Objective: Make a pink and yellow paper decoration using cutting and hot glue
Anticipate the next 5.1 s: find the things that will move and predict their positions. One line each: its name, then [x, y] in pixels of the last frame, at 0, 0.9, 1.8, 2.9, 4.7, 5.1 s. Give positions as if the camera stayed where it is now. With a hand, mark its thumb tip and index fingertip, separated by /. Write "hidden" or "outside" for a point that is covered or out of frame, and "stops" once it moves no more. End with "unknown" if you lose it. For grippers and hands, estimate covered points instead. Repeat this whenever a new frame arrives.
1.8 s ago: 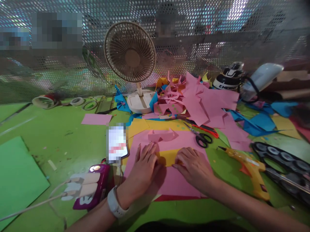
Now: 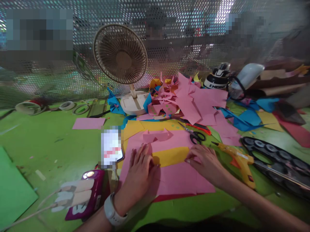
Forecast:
yellow paper rectangle: [170, 157] [171, 154] [169, 155] [172, 154] [161, 156] [157, 156]
red and black craft knife: [199, 128] [199, 128] [199, 128] [199, 128] hidden [195, 163]
left hand: [156, 165]/[153, 164] [182, 215]/[183, 171] unknown
right hand: [188, 159]/[189, 161] [193, 157]/[193, 159] [179, 182]/[177, 158] [180, 186]/[180, 160] unknown

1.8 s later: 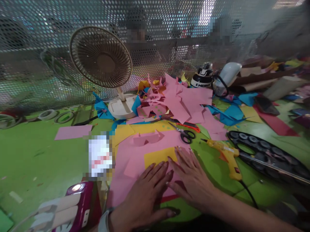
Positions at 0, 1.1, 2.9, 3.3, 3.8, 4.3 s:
yellow paper rectangle: [161, 157] [163, 156] [152, 159] [148, 160] [149, 157] [150, 156]
red and black craft knife: [189, 126] [189, 126] hidden [187, 162] [186, 155] [185, 156]

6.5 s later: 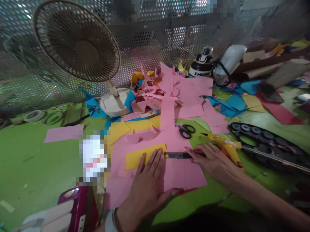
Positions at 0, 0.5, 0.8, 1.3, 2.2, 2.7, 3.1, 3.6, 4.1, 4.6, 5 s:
red and black craft knife: [186, 155] [185, 157] [184, 157] [182, 160] [180, 159] [182, 159] [179, 159] [176, 162] [179, 161] [174, 161] [173, 164]
left hand: [177, 194]/[166, 158] [175, 195]/[165, 157] [171, 198]/[163, 160] unknown
right hand: [195, 160]/[187, 150] [195, 162]/[187, 153] [193, 163]/[186, 152] [192, 167]/[185, 156] [189, 165]/[181, 155] [190, 165]/[182, 155] [188, 165]/[180, 155] [189, 167]/[179, 157] [188, 167]/[180, 156] [185, 164]/[175, 156] [184, 169]/[175, 160]

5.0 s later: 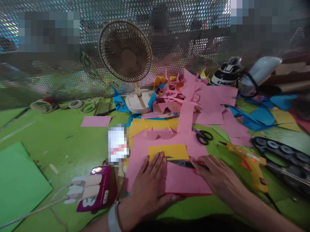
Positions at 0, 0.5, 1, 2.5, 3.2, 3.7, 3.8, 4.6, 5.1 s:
red and black craft knife: [188, 164] [184, 162] [183, 165] [176, 166] [178, 163] [176, 161] [174, 161] [171, 161] [169, 164]
left hand: [176, 200]/[169, 160] [172, 200]/[163, 160] [173, 200]/[164, 160] [171, 202]/[161, 160] [165, 198]/[156, 159] [165, 199]/[157, 160] [165, 200]/[157, 160] [165, 202]/[157, 160] unknown
right hand: [199, 170]/[190, 160] [195, 169]/[189, 160] [195, 170]/[188, 161] [190, 171]/[182, 163] [191, 170]/[186, 158] [188, 167]/[183, 156] [187, 167]/[181, 156] [185, 167]/[178, 157] [183, 169]/[175, 158]

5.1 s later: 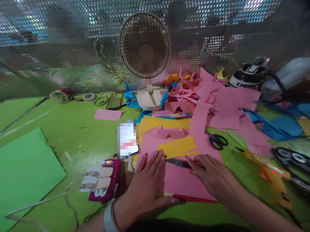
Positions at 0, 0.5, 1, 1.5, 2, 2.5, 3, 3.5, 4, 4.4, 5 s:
red and black craft knife: [185, 164] [183, 169] [218, 144] [204, 136] [205, 141] stops
black-handled scissors: [216, 140] [216, 140] [216, 140] [216, 140] [216, 140] [216, 140] [216, 140] [215, 139] [217, 138] [211, 144] [199, 159]
thin yellow paper strip: [192, 153] [192, 153] [192, 153] [192, 153] [191, 155] [193, 161] [193, 166] [189, 155] [180, 151] [180, 149] [172, 146]
right hand: [193, 171]/[186, 158] [191, 174]/[183, 163] [225, 149]/[216, 141] [207, 138]/[202, 135] [196, 152]/[202, 153] [204, 157]/[208, 159] [216, 173]/[216, 173] [223, 144]/[222, 143] [222, 141]/[223, 139] unknown

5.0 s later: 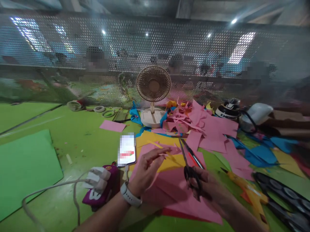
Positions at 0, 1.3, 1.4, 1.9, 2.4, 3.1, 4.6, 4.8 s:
black-handled scissors: [188, 170] [182, 184] [182, 184] [195, 175] [204, 164] [201, 166] [189, 178] [187, 181]
thin yellow paper strip: [167, 152] [161, 150] [161, 150] [167, 152] [185, 163] [184, 166] [168, 160] [167, 158]
left hand: [165, 155]/[172, 150] [162, 149]/[160, 145] [162, 149]/[160, 144] [166, 154]/[168, 146] [178, 174]/[181, 156] [179, 171]/[181, 157] [171, 156]/[170, 160] [169, 155]/[169, 159]
right hand: [188, 178]/[189, 178] [179, 199]/[185, 197] [179, 198]/[185, 197] [189, 181]/[187, 177] [194, 168]/[198, 162] [194, 168]/[200, 161] [186, 180]/[191, 189] [182, 186]/[190, 191]

